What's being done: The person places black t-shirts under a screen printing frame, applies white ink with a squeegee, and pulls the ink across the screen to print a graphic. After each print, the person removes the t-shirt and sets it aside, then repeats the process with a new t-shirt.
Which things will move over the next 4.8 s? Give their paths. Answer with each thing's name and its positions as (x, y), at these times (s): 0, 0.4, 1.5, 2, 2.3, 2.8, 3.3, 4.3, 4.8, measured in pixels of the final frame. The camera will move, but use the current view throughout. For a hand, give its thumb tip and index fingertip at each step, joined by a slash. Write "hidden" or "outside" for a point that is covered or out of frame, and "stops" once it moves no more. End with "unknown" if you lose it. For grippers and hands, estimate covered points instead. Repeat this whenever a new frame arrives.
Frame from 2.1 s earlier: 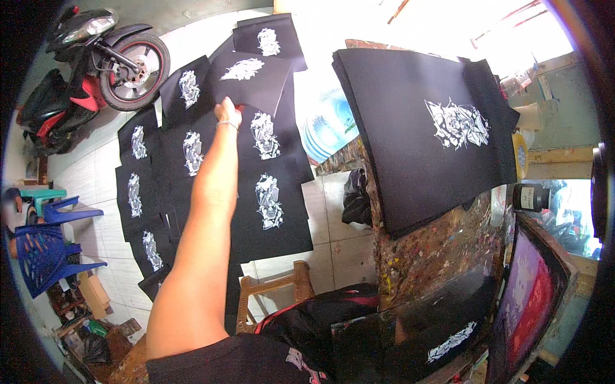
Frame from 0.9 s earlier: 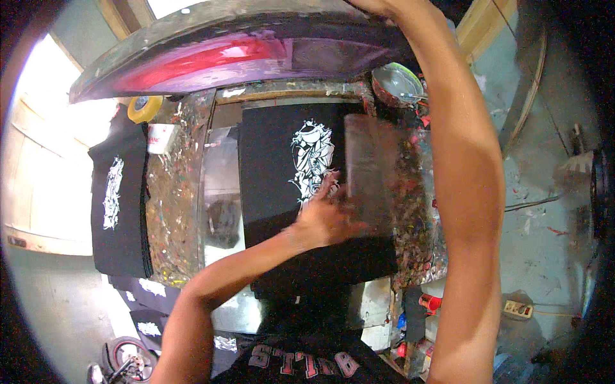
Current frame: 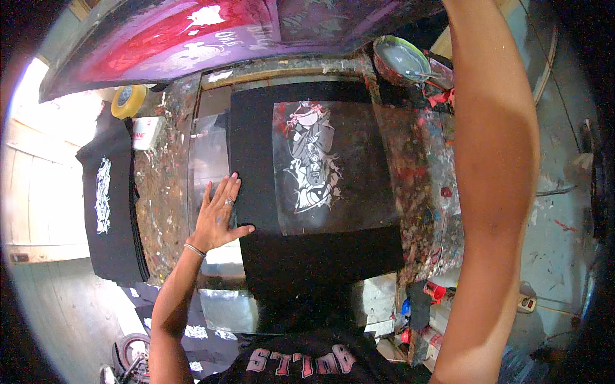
screen printing frame: (240, 31) (246, 30) hidden hidden hidden (232, 34) (254, 149) (262, 148) (261, 151)
wooden squeegee: hidden hidden hidden hidden hidden hidden (318, 182) (312, 87) (318, 192)
transparent alignment film: (333, 168) (333, 168) (333, 168) (333, 168) (333, 168) (422, 154) (397, 152) stops
black printed t-shirt panel: (312, 184) (313, 184) (313, 184) (313, 185) (313, 185) (314, 266) stops
left hand: (255, 229)/(236, 179) (254, 237)/(237, 180) (254, 241)/(240, 181) (256, 241)/(241, 182) (256, 235)/(240, 182) (385, 171)/(374, 143) (258, 238)/(242, 221) (269, 243)/(246, 226) (268, 242)/(245, 224)

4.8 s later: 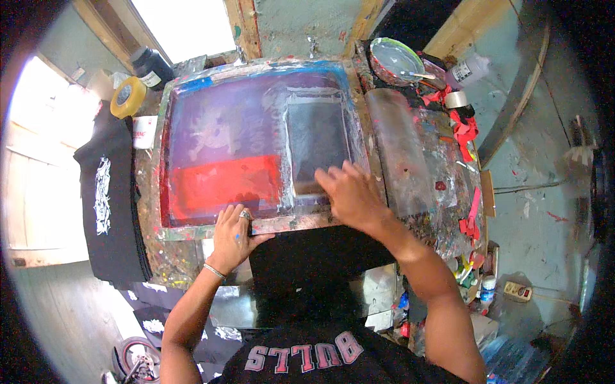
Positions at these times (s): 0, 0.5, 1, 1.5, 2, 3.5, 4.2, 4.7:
screen printing frame: (264, 149) (252, 133) (239, 34) hidden hidden (275, 1) (279, 3) (275, 10)
wooden squeegee: (320, 186) (328, 144) hidden hidden hidden hidden hidden hidden
black printed t-shirt panel: (322, 257) (322, 257) (322, 257) (312, 176) (307, 174) (216, 342) (153, 316) (181, 295)
left hand: (272, 236)/(249, 219) (246, 193)/(206, 183) (395, 210)/(378, 175) (265, 87)/(261, 75) (231, 110)/(226, 104) (211, 383)/(215, 381) (151, 329)/(151, 328) (213, 304)/(226, 299)
right hand: (335, 184)/(322, 171) (348, 149)/(352, 117) outside unknown

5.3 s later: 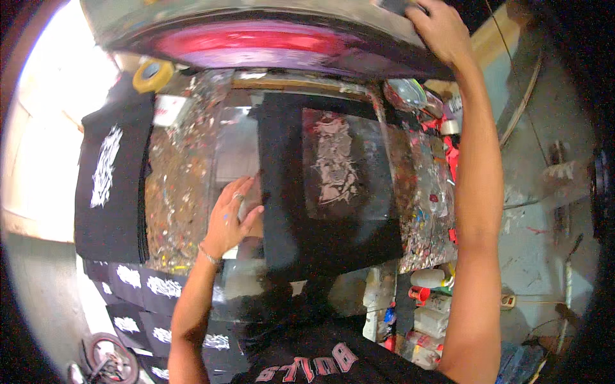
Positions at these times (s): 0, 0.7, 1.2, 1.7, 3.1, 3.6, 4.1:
screen printing frame: (274, 40) (317, 44) (318, 45) (316, 47) (294, 144) (288, 144) (284, 147)
wooden squeegee: (399, 6) hidden hidden hidden (338, 212) (334, 172) (335, 200)
black printed t-shirt panel: (329, 187) (332, 184) (333, 184) (334, 185) (330, 248) stops
left hand: (262, 210)/(250, 179) (266, 217)/(259, 165) unknown
right hand: (410, 11)/(416, 9) outside outside outside (342, 223)/(346, 203) (346, 180)/(345, 168) (346, 202)/(342, 193)

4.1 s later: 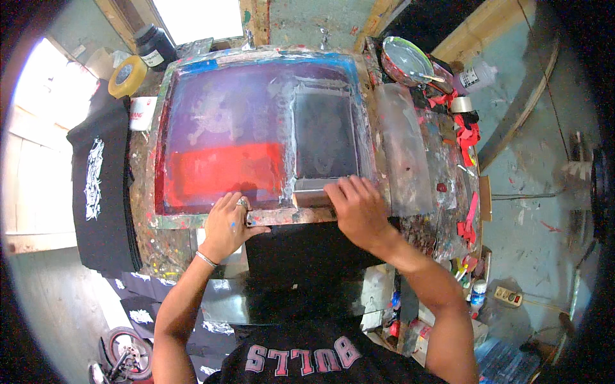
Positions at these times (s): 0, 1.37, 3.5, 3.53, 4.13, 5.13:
screen printing frame: (264, 137) (268, 137) (248, 20) (244, 17) (280, 2) outside
wooden squeegee: (322, 197) (329, 185) outside outside outside outside
black printed t-shirt panel: (312, 250) (312, 250) (167, 229) (157, 233) (156, 233) (181, 329)
left hand: (268, 230)/(244, 210) (266, 228)/(241, 211) (78, 186)/(66, 174) (72, 196)/(57, 184) (144, 316)/(147, 310) (165, 331)/(166, 328)
right hand: (335, 198)/(330, 188) (344, 188)/(335, 175) outside outside outside outside

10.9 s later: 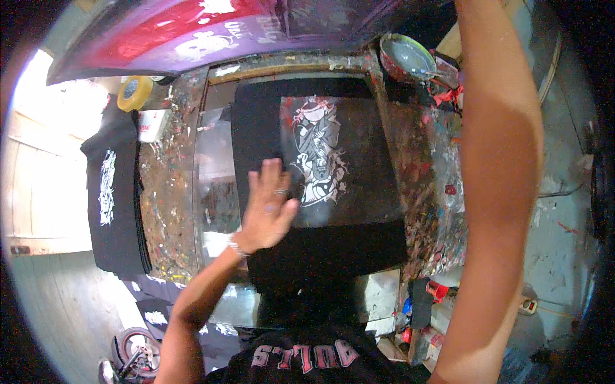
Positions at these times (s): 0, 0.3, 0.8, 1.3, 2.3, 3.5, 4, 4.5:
screen printing frame: (245, 27) (229, 32) (261, 143) (265, 143) (257, 145) (274, 143) (269, 141) (269, 141)
wooden squeegee: hidden hidden (323, 173) (321, 198) (305, 126) (327, 109) (314, 69) (322, 96)
transparent alignment film: (338, 161) (426, 158) (396, 142) stops
left hand: (296, 204)/(285, 168) (386, 167)/(351, 116) (263, 230)/(244, 212) (269, 235)/(247, 213) (268, 235)/(249, 215) (269, 236)/(246, 218) stops
right hand: outside outside (328, 182)/(332, 163) (337, 198)/(330, 187) (313, 134)/(313, 128) (342, 110)/(331, 99) (328, 72)/(319, 60) (335, 102)/(326, 89)

